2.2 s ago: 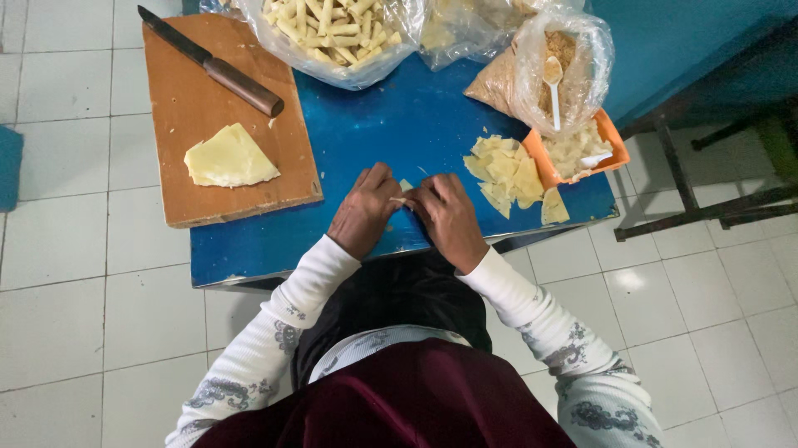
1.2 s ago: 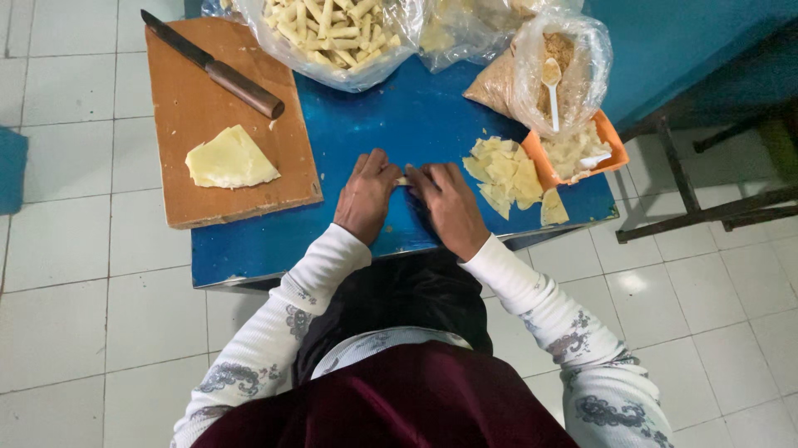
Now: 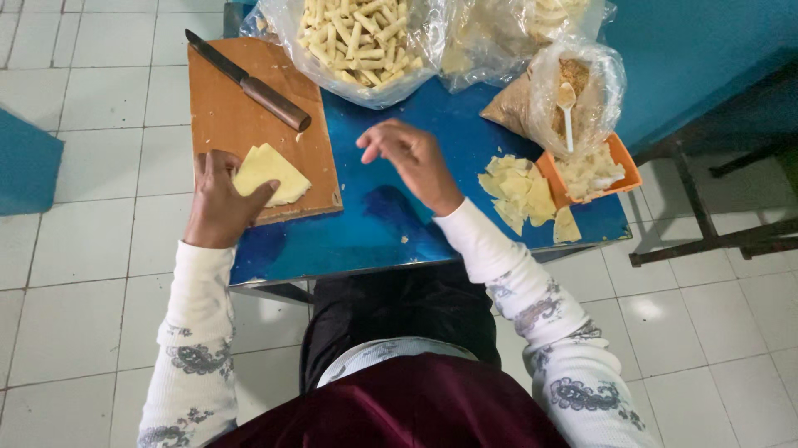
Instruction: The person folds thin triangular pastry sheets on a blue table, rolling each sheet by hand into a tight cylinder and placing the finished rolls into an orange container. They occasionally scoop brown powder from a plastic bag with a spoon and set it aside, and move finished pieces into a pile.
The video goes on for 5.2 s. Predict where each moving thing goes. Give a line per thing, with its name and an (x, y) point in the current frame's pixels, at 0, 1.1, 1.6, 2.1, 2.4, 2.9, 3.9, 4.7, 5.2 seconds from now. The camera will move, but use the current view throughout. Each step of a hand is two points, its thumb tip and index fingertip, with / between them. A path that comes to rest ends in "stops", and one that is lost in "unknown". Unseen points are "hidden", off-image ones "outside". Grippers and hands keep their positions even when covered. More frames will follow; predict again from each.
stack of pastry sheets: (271, 175) (412, 177) (404, 192) (404, 197) (404, 198) (385, 202) (397, 203) (405, 203) (382, 206)
ragged thin pastry sheet: hidden hidden hidden hidden (423, 191) (458, 147) (534, 187) (530, 223) (530, 223)
thin triangular pastry sheet: hidden hidden hidden hidden hidden hidden hidden (413, 190) (435, 125)
left hand: (279, 181)/(243, 157) (376, 168)/(405, 152) (408, 189)/(398, 161) (414, 195)/(400, 167) (405, 195)/(400, 172) (377, 203)/(375, 179) (389, 203)/(387, 181) (404, 202)/(398, 179) (372, 204)/(378, 188)
right hand: (372, 135)/(362, 143) (422, 167)/(431, 140) (420, 189)/(416, 190) (423, 191)/(416, 198) (433, 182)/(427, 187) (468, 128)/(464, 128) (546, 176)/(530, 165) (421, 196)/(424, 195) (445, 139)/(442, 134)

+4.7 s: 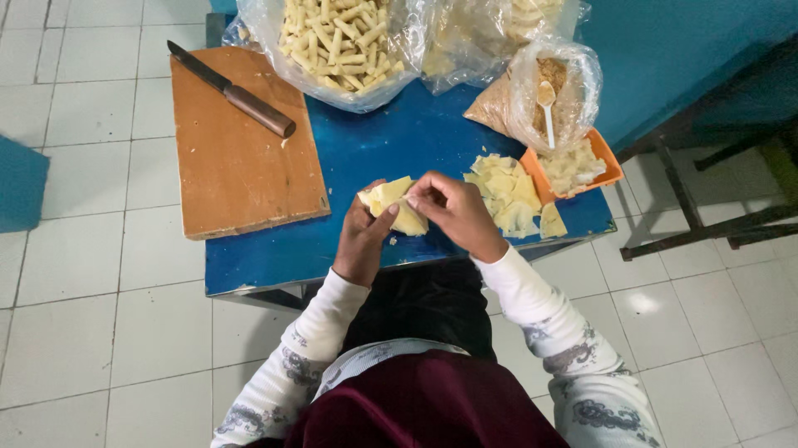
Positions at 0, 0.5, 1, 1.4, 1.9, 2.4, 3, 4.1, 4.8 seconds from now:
stack of pastry sheets: (394, 205) (372, 209) (374, 206) (377, 207) (386, 202) (389, 214) (377, 208) (387, 208) (375, 207)
thin triangular pastry sheet: (401, 192) (421, 127) (416, 161) (413, 159) (418, 159) (418, 159) hidden hidden hidden
thin triangular pastry sheet: hidden hidden hidden hidden hidden (410, 199) (416, 159) (420, 163) hidden
thin triangular pastry sheet: hidden hidden hidden hidden hidden hidden hidden (404, 202) (417, 164)
left hand: (393, 205)/(387, 182) (362, 207)/(367, 191) (349, 202)/(363, 186) (352, 201)/(366, 186) (355, 196)/(374, 179) (386, 211)/(377, 186) (358, 212)/(361, 188) (386, 209)/(373, 180) (360, 206)/(362, 187)
right hand: (410, 198)/(413, 196) (432, 141)/(428, 136) (435, 153)/(428, 141) (427, 147)/(434, 146) (389, 212)/(393, 201) (419, 191)/(417, 195) (424, 173)/(422, 166) (409, 204)/(406, 207) (423, 183)/(421, 177)

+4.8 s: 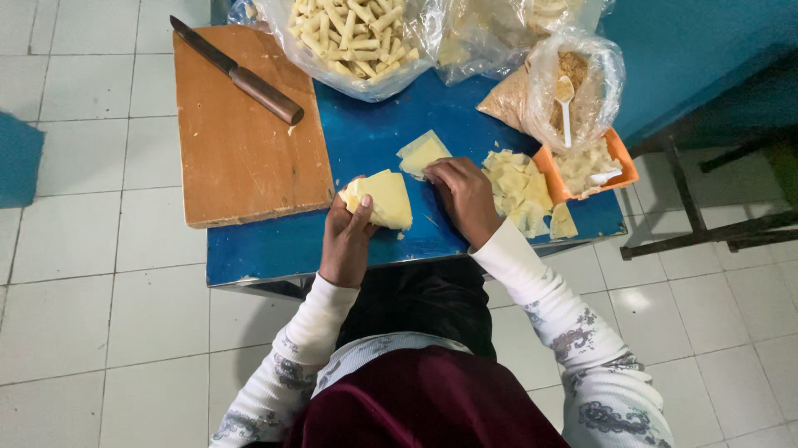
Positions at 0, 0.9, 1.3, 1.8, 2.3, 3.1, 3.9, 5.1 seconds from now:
stack of pastry sheets: (380, 199) (392, 200) (392, 200) (394, 204) (391, 206) (391, 215) (367, 208) (369, 210)
thin triangular pastry sheet: hidden hidden hidden (405, 195) (414, 204) (425, 199) (424, 164) (425, 161)
left hand: (365, 197)/(368, 178) (389, 203)/(381, 177) (400, 207)/(384, 175) (394, 211)/(383, 175) (388, 209)/(377, 178) (383, 218)/(379, 189) (354, 214)/(360, 183) (356, 214)/(361, 187)
right hand: (430, 176)/(429, 170) (410, 198)/(410, 198) (412, 204)/(406, 206) (416, 201)/(413, 206) (430, 192)/(423, 195) (426, 181)/(424, 179) (440, 153)/(437, 150) (419, 187)/(425, 176)

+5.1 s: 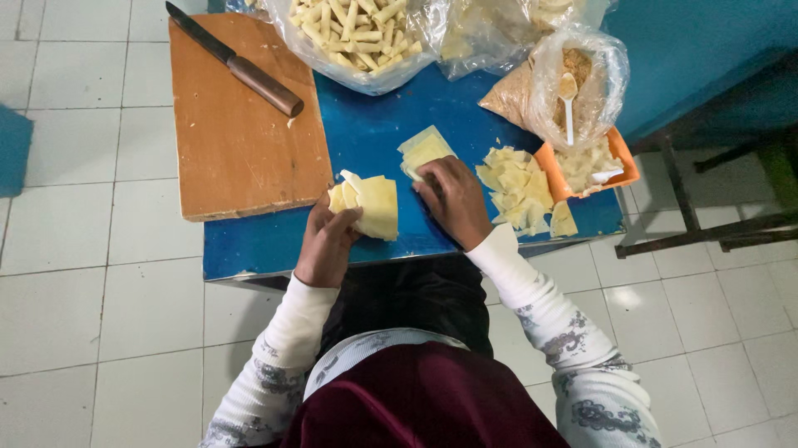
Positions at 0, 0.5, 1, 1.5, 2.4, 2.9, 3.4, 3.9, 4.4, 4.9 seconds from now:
stack of pastry sheets: (368, 205) (370, 205) (389, 199) (393, 207) (391, 209) (293, 157) (280, 158) stops
ragged thin pastry sheet: (526, 217) (526, 217) (526, 217) (526, 217) (526, 217) (526, 217) (526, 217) (549, 220) (546, 203) (507, 215)
thin triangular pastry sheet: hidden hidden hidden (424, 206) (430, 208) (428, 214) (435, 228) stops
left hand: (355, 209)/(360, 181) (358, 210)/(362, 182) (377, 198)/(382, 173) (380, 197)/(380, 178) (378, 204)/(374, 178) (268, 155)/(262, 128) (270, 158)/(229, 123) (397, 251)/(405, 224) (392, 261)/(397, 241) (483, 227)/(474, 207)
right hand: (418, 183)/(425, 172) (425, 171)/(420, 169) (396, 204)/(403, 197) (440, 186)/(432, 183) (436, 197)/(431, 184) (434, 219)/(435, 207) (553, 193)/(544, 182) (555, 220)/(556, 212) (547, 205)/(558, 199) (513, 209)/(506, 188)

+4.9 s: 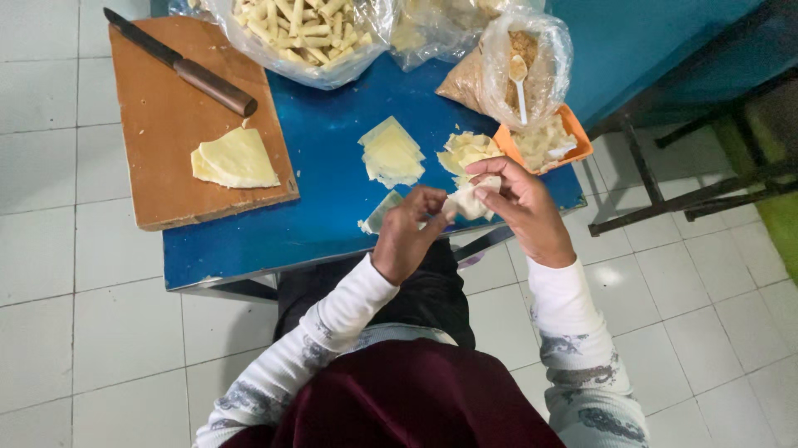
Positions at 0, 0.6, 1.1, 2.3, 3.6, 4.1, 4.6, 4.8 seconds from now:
ragged thin pastry sheet: (471, 198) (441, 204) (392, 200) (398, 215) hidden hidden hidden hidden
thin triangular pastry sheet: (380, 213) (380, 213) (380, 213) (388, 220) (402, 212) stops
left hand: (453, 214)/(443, 195) (420, 213)/(415, 225) (384, 208)/(387, 213) (356, 223)/(352, 211) (402, 256)/(401, 221) stops
right hand: (479, 192)/(470, 173) (470, 176)/(467, 173) (454, 185)/(455, 160) (396, 226)/(400, 196) (512, 198)/(506, 182) (431, 213)/(393, 196) (434, 207)/(392, 194) (447, 204)/(404, 193)

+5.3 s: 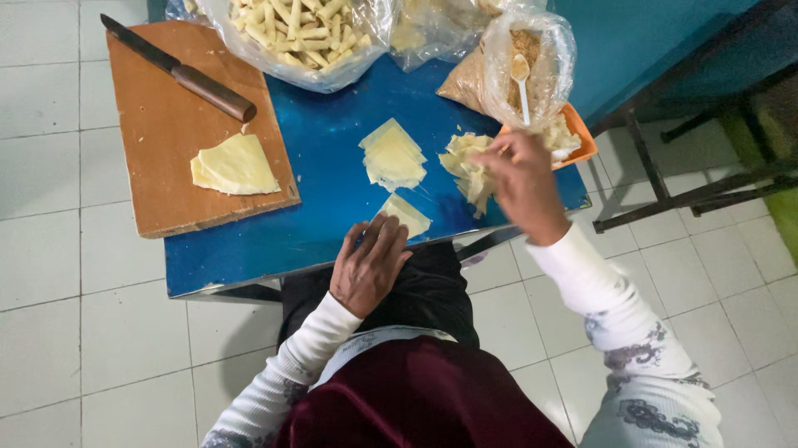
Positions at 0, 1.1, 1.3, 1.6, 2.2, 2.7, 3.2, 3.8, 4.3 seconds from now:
white plastic spoon: (522, 87) (528, 104) (536, 102) (467, 167) (418, 221) (447, 201) (513, 94) (519, 97) (519, 97)
left hand: (406, 254)/(404, 226) (390, 235)/(364, 215) (391, 236)/(363, 219) (388, 242)/(359, 222) (376, 237)/(368, 231) (378, 229)/(375, 229) (396, 244)/(386, 220) (399, 248)/(394, 222) (400, 254)/(397, 221)
right hand: (504, 168)/(474, 156) (544, 108)/(546, 110) (555, 112)/(553, 114) (503, 179)/(497, 178) (450, 224)/(450, 220) (485, 206)/(476, 202) (520, 111)/(520, 95) (426, 222)/(430, 215) (417, 234)/(411, 222)

